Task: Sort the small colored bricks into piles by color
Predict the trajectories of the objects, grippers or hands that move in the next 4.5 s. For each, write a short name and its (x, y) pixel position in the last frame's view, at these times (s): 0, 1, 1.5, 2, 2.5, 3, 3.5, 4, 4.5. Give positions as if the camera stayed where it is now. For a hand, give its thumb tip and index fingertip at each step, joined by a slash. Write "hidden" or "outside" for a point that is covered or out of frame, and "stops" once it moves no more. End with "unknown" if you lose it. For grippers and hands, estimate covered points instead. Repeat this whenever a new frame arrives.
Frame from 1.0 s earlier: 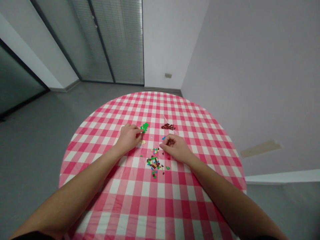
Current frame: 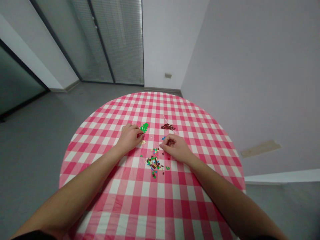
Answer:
small green brick: hidden (155, 150) (155, 150) (155, 150) (157, 149) (156, 151) (157, 144) (140, 131) (141, 130)
left hand: (143, 134)/(143, 136) (142, 133)/(141, 135) (141, 132)/(143, 134) (141, 132)/(141, 135) (143, 133)/(142, 136) (144, 135)/(144, 137) (157, 147)/(157, 146) (141, 132)/(141, 134) (139, 132)/(141, 133)
right hand: (160, 144)/(164, 146) (160, 146)/(163, 147) (157, 151)/(154, 150) (157, 151)/(154, 151) (157, 149)/(156, 151) (157, 151)/(156, 153) (156, 147)/(159, 145) (159, 144)/(159, 144) (159, 144)/(159, 144)

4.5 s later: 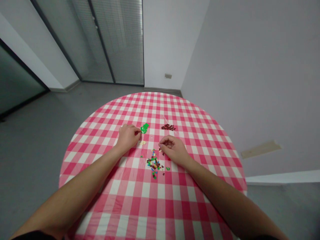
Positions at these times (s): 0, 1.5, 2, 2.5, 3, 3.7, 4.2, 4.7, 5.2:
small yellow brick: hidden hidden hidden hidden hidden (156, 149) (159, 143) (155, 144) (136, 140)
left hand: (139, 133)/(141, 133) (155, 145)/(155, 147) (148, 136)/(148, 138) (142, 132)/(142, 133) (142, 133)/(143, 134) (142, 133)/(143, 135) (152, 140)/(152, 140) (153, 143)/(154, 144) (135, 140)/(135, 143)
right hand: (160, 144)/(159, 145) (157, 145)/(156, 147) (160, 140)/(158, 141) (157, 150)/(152, 149) (156, 153)/(155, 153) (157, 148)/(155, 151) (159, 143)/(161, 142) (159, 144)/(159, 144) (162, 152)/(159, 154)

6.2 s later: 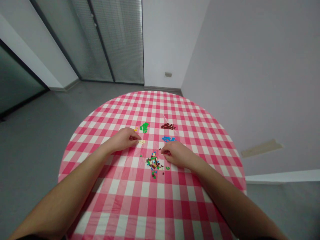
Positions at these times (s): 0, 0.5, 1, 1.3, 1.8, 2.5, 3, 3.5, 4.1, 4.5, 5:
small yellow brick: (140, 139) (137, 130) hidden hidden hidden hidden hidden hidden hidden hidden hidden
small tan brick: hidden hidden hidden hidden hidden hidden (152, 155) (153, 149) (152, 148) (144, 145) (140, 145)
left hand: (137, 141)/(141, 141) (133, 131)/(136, 131) (150, 145)/(152, 144) (153, 148)/(156, 148) (148, 146)/(149, 147) (136, 144)/(138, 147) (138, 143)/(138, 146) (146, 146)/(144, 148) (152, 149)/(153, 149) (144, 145)/(144, 147) (137, 145)/(139, 148)
right hand: (166, 154)/(162, 158) (163, 155)/(161, 159) (155, 151)/(154, 151) (153, 151)/(160, 147) (154, 151)/(155, 150) (157, 156)/(155, 159) (155, 157)/(154, 159) (154, 151)/(154, 152) (154, 151)/(152, 151) (157, 146)/(155, 147) (155, 153)/(154, 154)

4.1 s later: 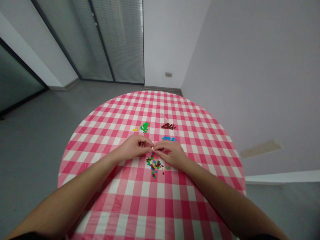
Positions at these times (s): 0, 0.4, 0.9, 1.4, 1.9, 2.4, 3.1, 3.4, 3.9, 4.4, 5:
small tan brick: (153, 148) (145, 145) (141, 145) (141, 146) (141, 146) hidden hidden hidden hidden hidden hidden
small blue brick: hidden hidden hidden hidden hidden hidden hidden hidden (156, 144) (161, 144) (178, 141)
left hand: (153, 149)/(154, 149) (145, 145)/(144, 147) (138, 145)/(140, 148) (138, 146)/(139, 148) (138, 146)/(138, 148) (145, 145)/(145, 148) (154, 154)/(155, 158) (154, 152)/(155, 155) (157, 146)/(153, 145) (156, 146)/(152, 148) (146, 160)/(148, 163)
right hand: (155, 151)/(152, 152) (158, 146)/(155, 147) (155, 153)/(155, 154) (177, 135)/(176, 138) (178, 137)/(176, 139) (176, 137)/(174, 140) (173, 136)/(171, 137) (171, 137)/(168, 138) (158, 147)/(156, 147) (164, 144)/(162, 145) (181, 142)/(179, 144)

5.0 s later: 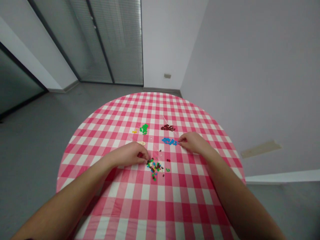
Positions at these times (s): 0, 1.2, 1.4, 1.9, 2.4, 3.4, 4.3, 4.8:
left hand: (145, 161)/(148, 164) (151, 162)/(155, 167) (151, 161)/(156, 166) (152, 161)/(155, 165) (149, 158)/(150, 162) (142, 135)/(142, 138) (141, 135)/(144, 134) (141, 136)/(144, 136)
right hand: (181, 143)/(179, 145) (175, 139)/(174, 140) (174, 140)/(173, 141) (175, 139)/(173, 140) (176, 133)/(174, 133) (166, 155)/(162, 158) (166, 168)/(160, 167) (160, 168)/(157, 167)

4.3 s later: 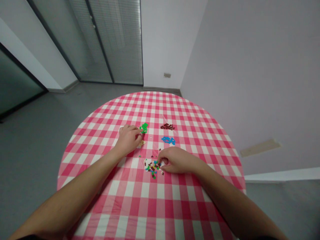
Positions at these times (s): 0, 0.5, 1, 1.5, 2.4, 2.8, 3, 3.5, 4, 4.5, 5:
small brown brick: hidden hidden (157, 161) (182, 130) (178, 132) (177, 132) (177, 132) (178, 131) (175, 129) stops
left hand: (140, 134)/(144, 133) (140, 135)/(143, 135) (140, 136)/(143, 136) (140, 136)/(143, 138) (140, 137)/(142, 138) (140, 137)/(142, 138) (140, 137)/(142, 139) (140, 136)/(142, 138) (140, 136)/(142, 138) (144, 151)/(148, 156) (147, 154)/(148, 160)
right hand: (165, 167)/(159, 165) (159, 166)/(156, 166) (161, 164)/(157, 164) (183, 131)/(181, 130) (180, 131)/(178, 132) (182, 131)/(179, 131) (182, 132)/(179, 132) (179, 132)/(176, 132) (177, 131)/(174, 130) (174, 132)/(171, 131) (160, 150)/(159, 152)

